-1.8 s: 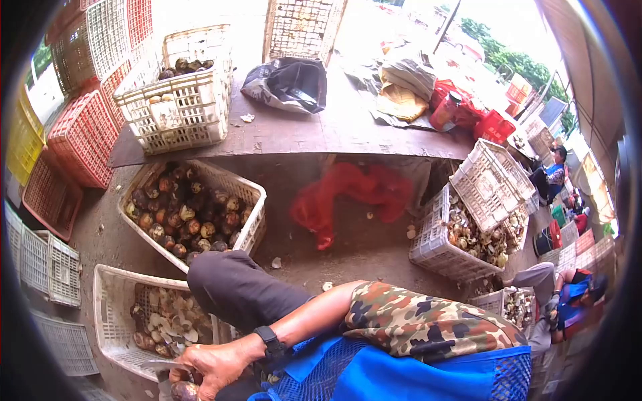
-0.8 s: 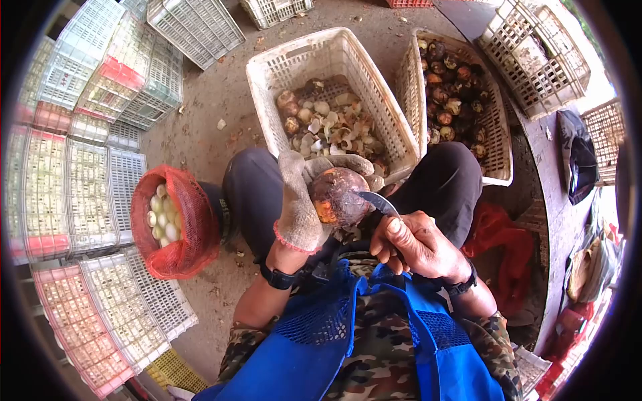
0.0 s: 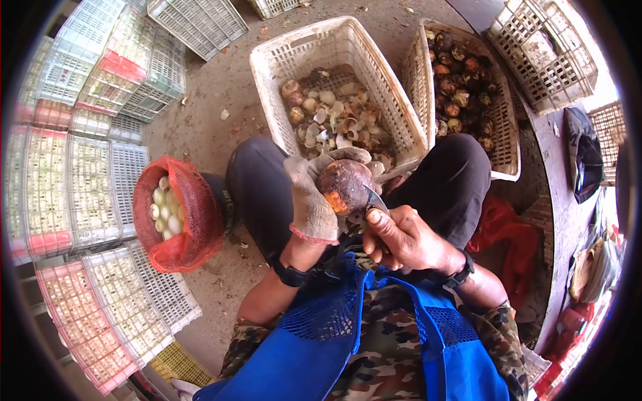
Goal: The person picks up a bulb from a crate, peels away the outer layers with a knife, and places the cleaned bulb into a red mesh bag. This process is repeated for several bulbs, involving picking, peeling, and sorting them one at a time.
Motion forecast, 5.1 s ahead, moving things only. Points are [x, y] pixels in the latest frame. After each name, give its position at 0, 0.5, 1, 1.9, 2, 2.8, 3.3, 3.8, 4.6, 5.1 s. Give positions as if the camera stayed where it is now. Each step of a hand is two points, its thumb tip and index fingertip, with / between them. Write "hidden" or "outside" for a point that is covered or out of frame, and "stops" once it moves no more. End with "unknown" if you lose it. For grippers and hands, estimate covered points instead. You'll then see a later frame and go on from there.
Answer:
curved peeling knife: [376, 203] [380, 209] [376, 211] [361, 209] [363, 209] [383, 175] [389, 174] [371, 198] [349, 196] [350, 202]
onion bulb: [345, 186] [350, 200] [351, 191] [341, 180] [341, 179] [348, 185] [342, 207] [306, 177] stops
left hand: [297, 148]/[359, 156] [303, 145]/[377, 176] [294, 152]/[365, 159] [297, 153]/[345, 147] [296, 154]/[341, 146] [305, 160]/[351, 159] [297, 159]/[359, 183] [250, 158]/[308, 148] [295, 174]/[303, 147] [323, 183]/[306, 150]
right hand: [371, 210]/[373, 252] [375, 217]/[388, 253] [368, 214]/[376, 256] [351, 217]/[358, 254] [350, 218]/[358, 242] [357, 216]/[360, 192] [360, 212]/[359, 196] [357, 225]/[352, 202] [348, 214]/[355, 225] [344, 218]/[354, 232]

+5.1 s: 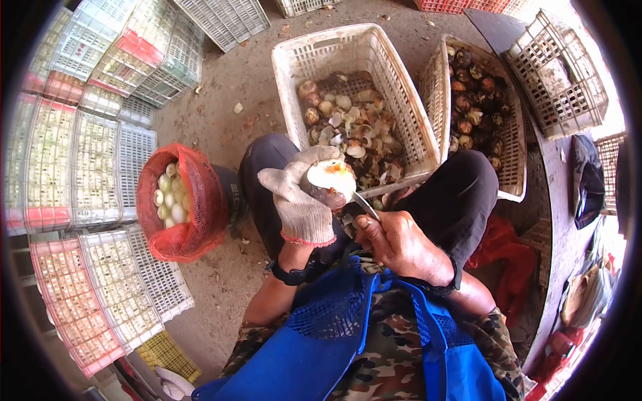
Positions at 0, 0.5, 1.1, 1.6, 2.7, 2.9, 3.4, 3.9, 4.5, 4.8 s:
curved peeling knife: [367, 208] [367, 200] [374, 203] [375, 216] [393, 209] [408, 208] [404, 211] [403, 208] [393, 206] [391, 201]
onion bulb: [330, 183] [341, 185] [336, 192] [344, 198] [339, 205] [346, 209] [342, 228] [343, 221] [341, 212] [338, 209]
left hand: [345, 187]/[329, 153] [305, 169]/[351, 159] [287, 160]/[350, 159] [298, 157]/[361, 168] [281, 186]/[348, 172] [292, 185]/[353, 177] [292, 200]/[355, 192] [300, 193]/[350, 187] [296, 188]/[347, 180] [288, 187]/[344, 179]
right hand: [361, 222]/[368, 237] [357, 214]/[363, 223] [379, 220]/[372, 253] [370, 227]/[377, 260] [350, 240]/[369, 227] [359, 246]/[375, 235] [354, 264]/[378, 227] [354, 256]/[371, 229] [351, 246]/[372, 211] [349, 245]/[369, 215]

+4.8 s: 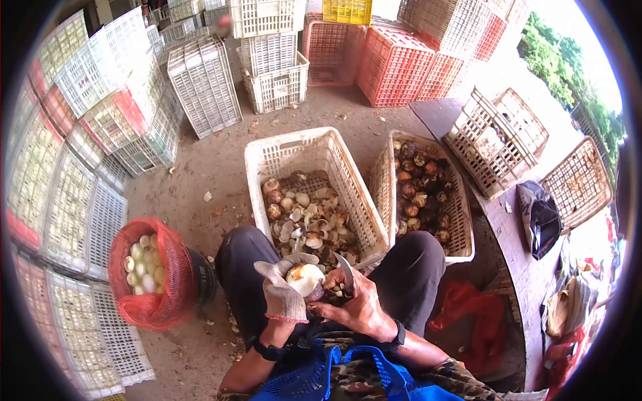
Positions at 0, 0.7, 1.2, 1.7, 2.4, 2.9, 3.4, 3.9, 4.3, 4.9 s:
curved peeling knife: [346, 272] [367, 268] [367, 281] [352, 299] [331, 310] [370, 303] [360, 314] [368, 249] [381, 264] [479, 247]
onion bulb: [305, 281] [311, 282] [314, 315] [310, 282] [311, 280] [322, 305] [311, 289] [279, 287] [276, 296] [106, 246]
left hand: [266, 262]/[308, 259] [261, 251]/[317, 262] [302, 265]/[329, 298] [295, 277]/[307, 270] [299, 278]/[308, 267] [279, 300]/[294, 296] [291, 278]/[302, 271] [259, 270]/[293, 269] [245, 266]/[280, 288] [98, 250]/[104, 257]
right hand: [316, 308]/[330, 283] [330, 306]/[339, 297] [341, 330]/[348, 313] [322, 321]/[323, 291] [318, 313]/[321, 299] [345, 325]/[344, 316] [342, 327]/[345, 319] [342, 272]/[359, 238] [351, 289]/[356, 287] [449, 258]/[450, 262]

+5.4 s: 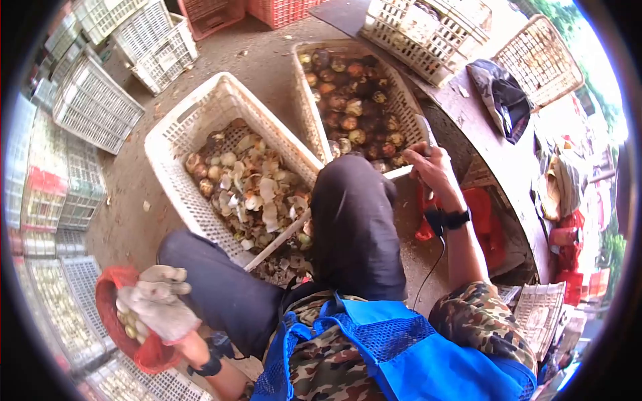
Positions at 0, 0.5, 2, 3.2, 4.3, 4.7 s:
curved peeling knife: [427, 135] [392, 118] [308, 179] [265, 271] [269, 280] [278, 293]
onion bulb: hidden [393, 130] [304, 223] [238, 266] [248, 263] [258, 287]
left hand: [125, 289]/[161, 276] [198, 237]/[216, 248] [219, 212]/[272, 206] [197, 271]/[240, 252] [209, 273]/[252, 255] [205, 252]/[268, 269]
right hand: [410, 150]/[410, 155] [404, 132]/[400, 128] [337, 241]/[289, 194] [275, 288]/[291, 303] [265, 294]/[291, 312] [277, 307]/[308, 317]

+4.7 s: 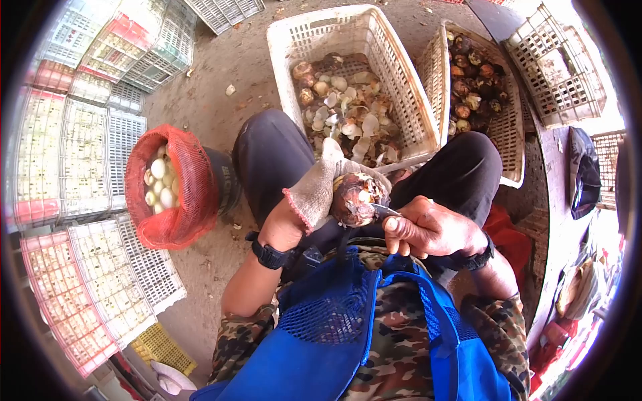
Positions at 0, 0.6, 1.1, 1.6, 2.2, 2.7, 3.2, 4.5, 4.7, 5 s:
curved peeling knife: [386, 211] [380, 209] [380, 213] [377, 205] [397, 163] [388, 165] [393, 158] [396, 138] [390, 147] [424, 131]
onion bulb: [357, 198] [359, 180] [355, 191] [349, 169] [348, 170] [343, 166] [345, 167] [350, 174] [348, 173] [324, 164]
left hand: [329, 135]/[379, 185] [302, 148]/[374, 157] [305, 143]/[379, 172] [292, 144]/[355, 140] [279, 146]/[353, 143] [287, 156]/[343, 142] [356, 163]/[340, 138] [358, 160]/[363, 156] [349, 157]/[353, 151] [292, 135]/[333, 139]
right hand: [387, 221]/[393, 250] [375, 215]/[378, 252] [377, 220]/[385, 260] [364, 221]/[374, 225] [368, 213]/[380, 178] [359, 199]/[368, 186] [362, 202]/[374, 197] [366, 195]/[373, 195] [363, 215]/[370, 210] [379, 190]/[383, 175]

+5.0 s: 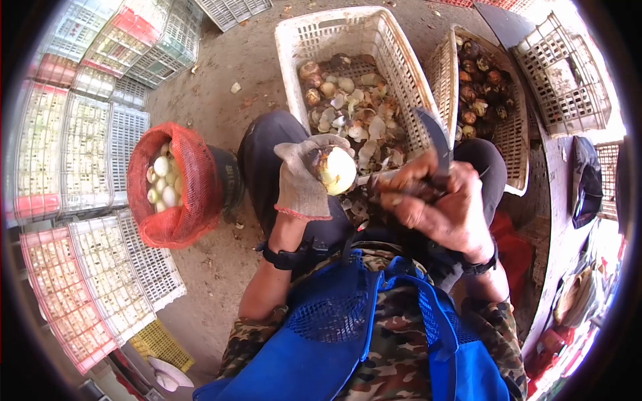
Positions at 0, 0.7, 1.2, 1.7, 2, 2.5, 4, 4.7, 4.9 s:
curved peeling knife: [438, 143] [370, 186] [369, 196] [370, 200] [387, 204] [377, 203] [373, 205] [420, 144] [404, 156]
onion bulb: [333, 169] [336, 178] [339, 183] [347, 176] [357, 185] [354, 179] [352, 175] [345, 192] [352, 197]
left hand: [302, 139]/[343, 145] [299, 141]/[350, 146] [310, 143]/[356, 154] [353, 170]/[352, 145] [352, 159]/[375, 159] [310, 142]/[369, 151] [342, 166]/[353, 155] [295, 171]/[351, 155] [364, 208]/[360, 159]
right hand: [391, 201]/[395, 186] [382, 200]/[379, 238] [373, 207]/[381, 246] [366, 208]/[371, 251] [384, 211]/[396, 249] [374, 209]/[383, 252] [364, 216]/[365, 201] [390, 182]/[400, 153] [373, 207]/[366, 180]

